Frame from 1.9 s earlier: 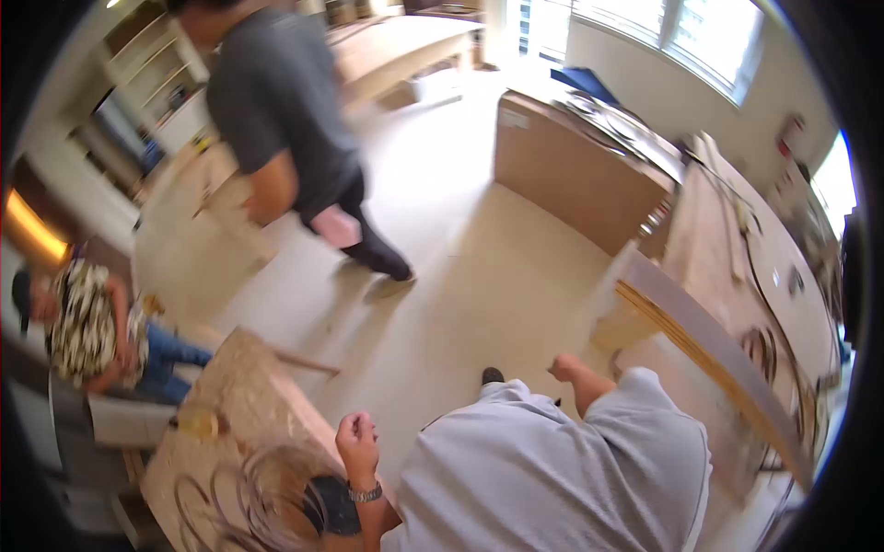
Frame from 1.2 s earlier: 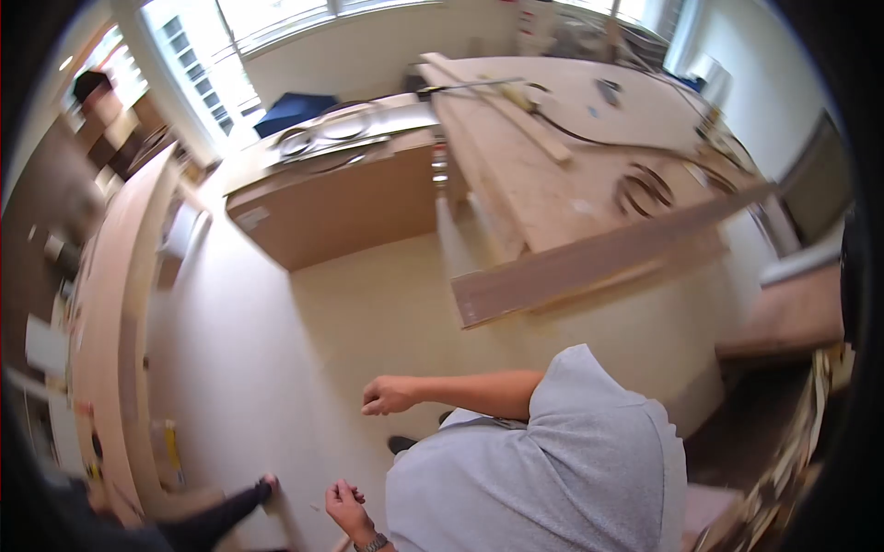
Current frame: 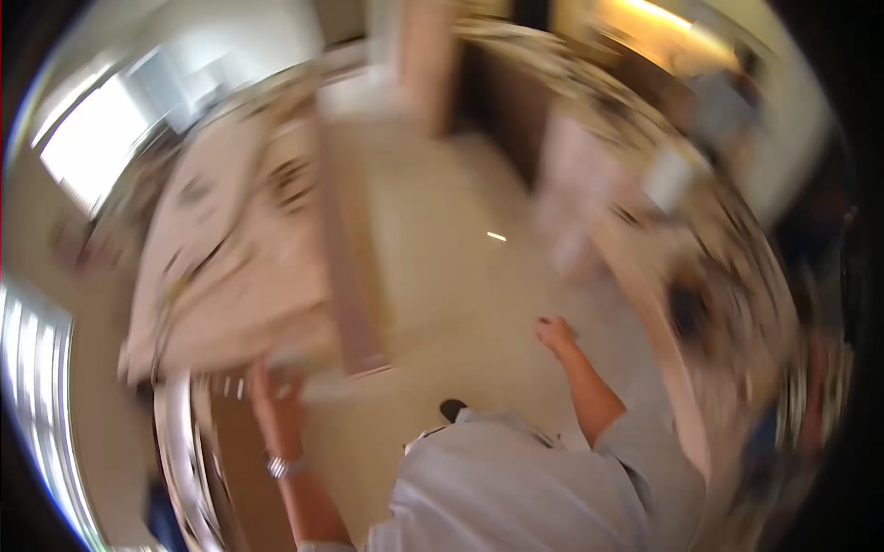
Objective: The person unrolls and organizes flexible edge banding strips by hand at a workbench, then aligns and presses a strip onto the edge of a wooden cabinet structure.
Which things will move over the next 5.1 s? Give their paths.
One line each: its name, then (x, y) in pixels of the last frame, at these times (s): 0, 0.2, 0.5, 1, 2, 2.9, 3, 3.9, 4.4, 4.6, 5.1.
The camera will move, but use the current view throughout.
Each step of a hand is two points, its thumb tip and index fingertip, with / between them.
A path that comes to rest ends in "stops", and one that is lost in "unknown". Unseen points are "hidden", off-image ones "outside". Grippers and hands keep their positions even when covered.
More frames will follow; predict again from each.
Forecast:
long brown edge banding strip: (715, 322) (715, 322) (715, 322) (715, 322) (719, 309) (706, 314) (701, 315) (605, 234) (605, 252) (627, 247) (650, 245)
wide-looped brown edge banding strip: hidden (740, 275) (740, 275) (740, 275) (740, 275) (740, 275) (740, 275) (740, 275) (740, 275) (739, 288) (771, 263)
left hand: (296, 377)/(270, 353) (273, 339)/(247, 312) (469, 331)/(452, 291) (679, 355)/(679, 325) (681, 272)/(674, 268) (675, 276)/(674, 281) (669, 277)/(667, 280) (502, 192)/(504, 195) (568, 218)/(561, 222) (593, 206)/(594, 215) (614, 193)/(615, 199)
right hand: (535, 321)/(534, 328) (593, 419)/(590, 423) (615, 466)/(610, 470) (694, 429)/(692, 428) (730, 352)/(733, 356) (728, 322)/(736, 324) (729, 327)/(731, 328) (661, 265)/(662, 247) (727, 305)/(732, 300) (730, 321)/(732, 316) (775, 290)/(778, 283)

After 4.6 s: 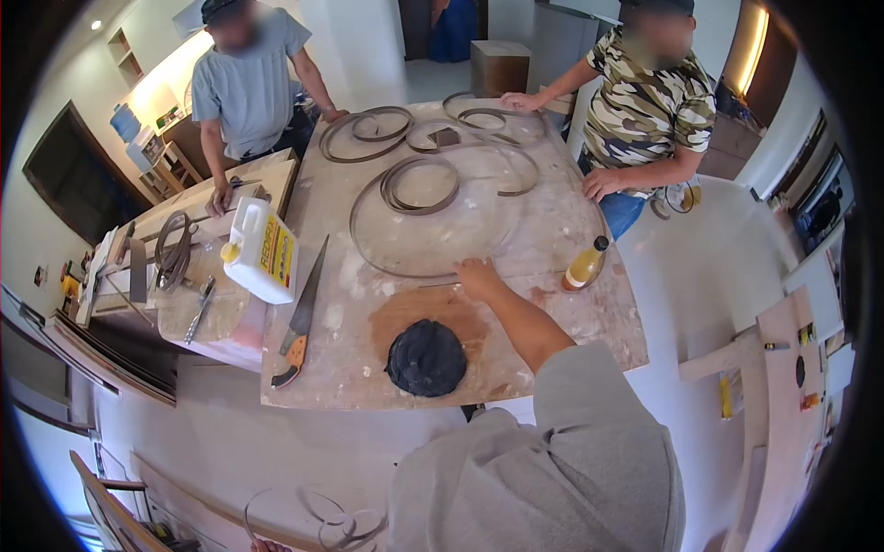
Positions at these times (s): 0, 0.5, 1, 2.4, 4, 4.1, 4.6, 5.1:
long brown edge banding strip: (307, 522) (309, 475) (316, 475) (313, 476) (396, 433) (386, 431) (370, 427) (352, 422)
wide-looped brown edge banding strip: (431, 228) (421, 211) (424, 304) (394, 355) (419, 323) stops
left hand: (257, 542)/(267, 549) (240, 507)/(247, 507) (257, 499)/(259, 487) (259, 462)/(259, 454) (341, 396)/(339, 391) (343, 400)/(341, 395) (340, 433)/(341, 431) (333, 480)/(334, 480)
right hand: (466, 281)/(461, 270) (468, 256)/(460, 247) (424, 417)/(404, 402) (512, 379)/(509, 377) (704, 440)/(701, 440) (645, 413)/(641, 405) (472, 254)/(472, 253) (447, 203)/(445, 203)

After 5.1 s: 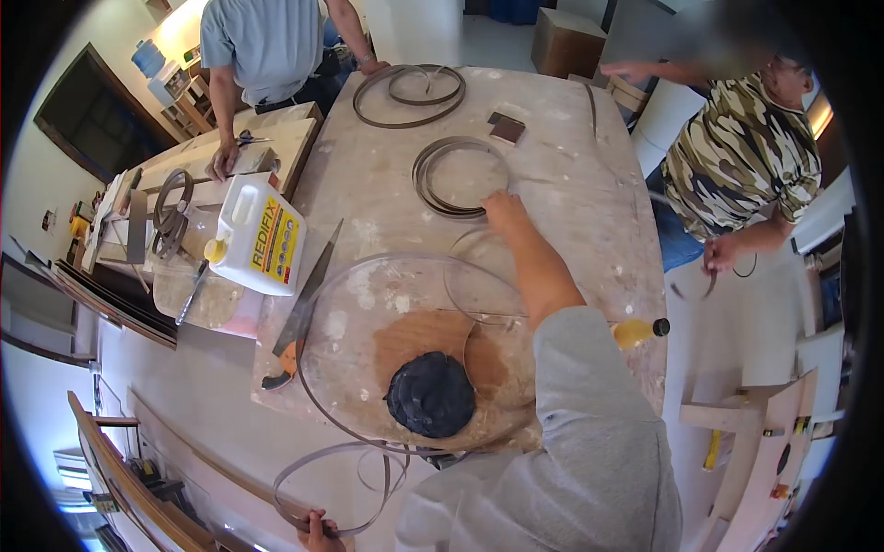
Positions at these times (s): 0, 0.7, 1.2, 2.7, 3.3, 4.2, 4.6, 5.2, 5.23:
long brown edge banding strip: (338, 486) (331, 485) (315, 490) outside outside outside outside outside outside
tight coil of brown edge banding: (460, 177) (537, 194) stops
left hand: (315, 513)/(316, 511) (295, 507)/(295, 504) (275, 503)/(277, 497) outside outside outside outside outside outside
right hand: (492, 209)/(489, 208) (553, 234)/(553, 220) (576, 239)/(600, 200) (423, 511)/(409, 489) outside outside outside unknown

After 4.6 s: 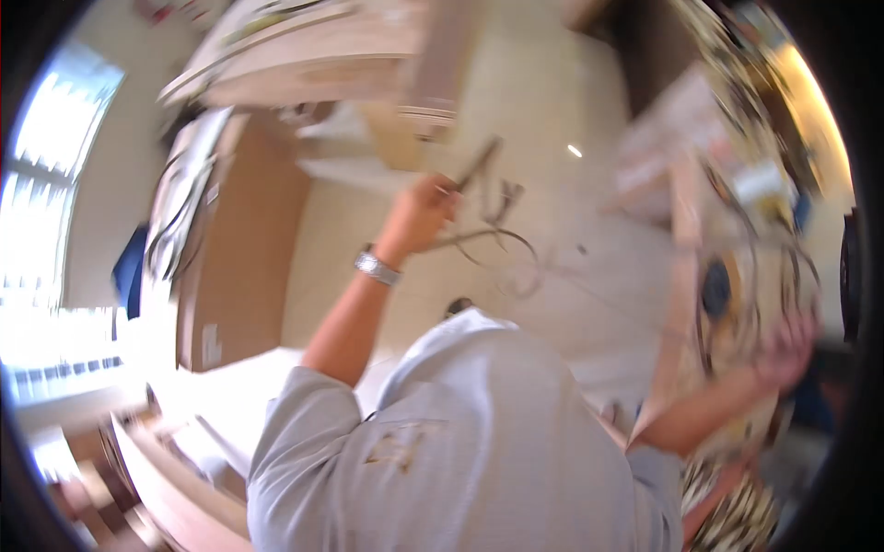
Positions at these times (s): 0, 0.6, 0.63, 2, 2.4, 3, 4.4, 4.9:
long brown edge banding strip: (477, 186) (364, 293) (359, 293) (529, 159) (636, 219) (631, 200) (660, 216) (621, 253)
curly brown edge banding strip: (676, 278) (738, 299) (741, 299) (790, 397) (778, 413) (771, 410) (740, 423) (745, 376)
left hand: (458, 197)/(454, 193) (343, 282)/(333, 270) (333, 283)/(325, 270) (324, 185)/(315, 40) (578, 148)/(560, 75) (553, 180)/(564, 86) (615, 206)/(615, 120) (595, 228)/(602, 189)

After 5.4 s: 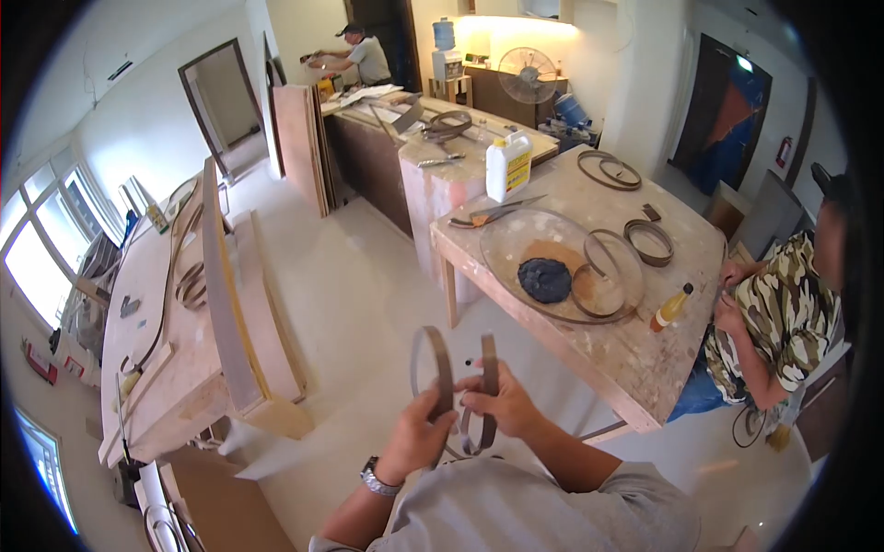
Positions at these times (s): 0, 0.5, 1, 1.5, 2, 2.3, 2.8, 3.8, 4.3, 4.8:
long brown edge banding strip: (432, 379) (496, 418) (485, 414) (447, 432) (430, 447) (423, 448) (418, 440) (444, 446) (432, 433) (438, 396)
curly brown edge banding strip: (483, 393) (532, 411) (522, 406) hidden hidden hidden hidden hidden hidden (473, 389)
left hand: (452, 417)/(442, 386) (471, 186)/(469, 164) (449, 419)/(454, 419) (279, 402)/(260, 394) (197, 357)/(174, 346) (160, 446)/(158, 446) (195, 526)/(191, 524) (172, 442)/(151, 436) (176, 434)/(157, 429) (450, 383)/(460, 373)
right hand: (472, 394)/(479, 364) (517, 405)/(530, 382) (507, 391)/(520, 364) (467, 396)/(471, 369) (455, 402)/(459, 372) (445, 399)/(448, 374) (438, 393)/(442, 368) (465, 408)/(472, 379) (449, 397)/(457, 369) (457, 345)/(469, 321)

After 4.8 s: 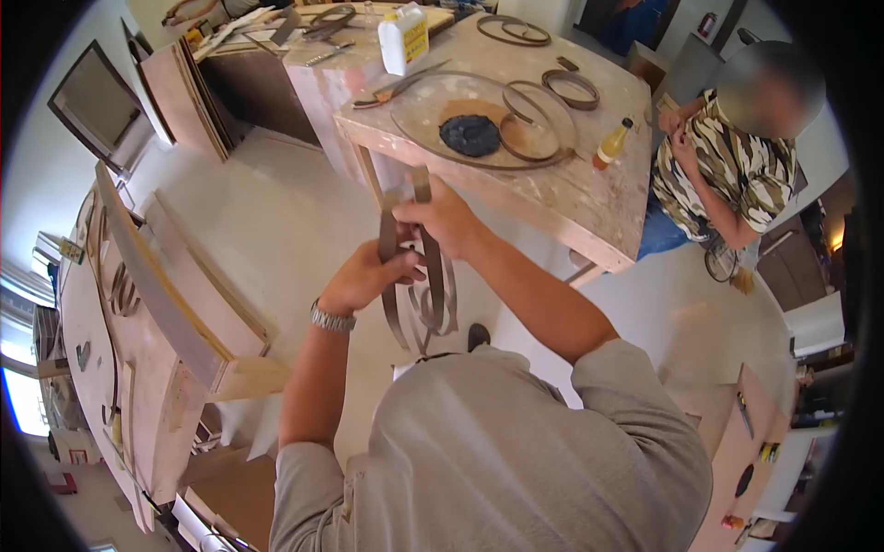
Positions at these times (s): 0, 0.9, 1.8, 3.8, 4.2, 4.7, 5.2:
long brown edge banding strip: (398, 276) (381, 242) (437, 150) (386, 89) (384, 90) (378, 99) (374, 99)
tight coil of brown edge banding: (569, 88) (569, 88) (569, 88) (573, 85) (581, 54) (586, 39) (586, 13)
left hand: (407, 254)/(413, 242) (359, 240)/(364, 236) (369, 120)/(372, 123) (336, 59)/(333, 64) (339, 56)/(332, 61) (322, 69)/(318, 73) (321, 71)/(317, 76)
right hand: (400, 208)/(404, 181) (467, 200)/(467, 187) (521, 166)/(521, 166) (575, 95)/(573, 95) (589, 50)/(591, 49) (593, 33)/(595, 30) (597, 6)/(596, 2)

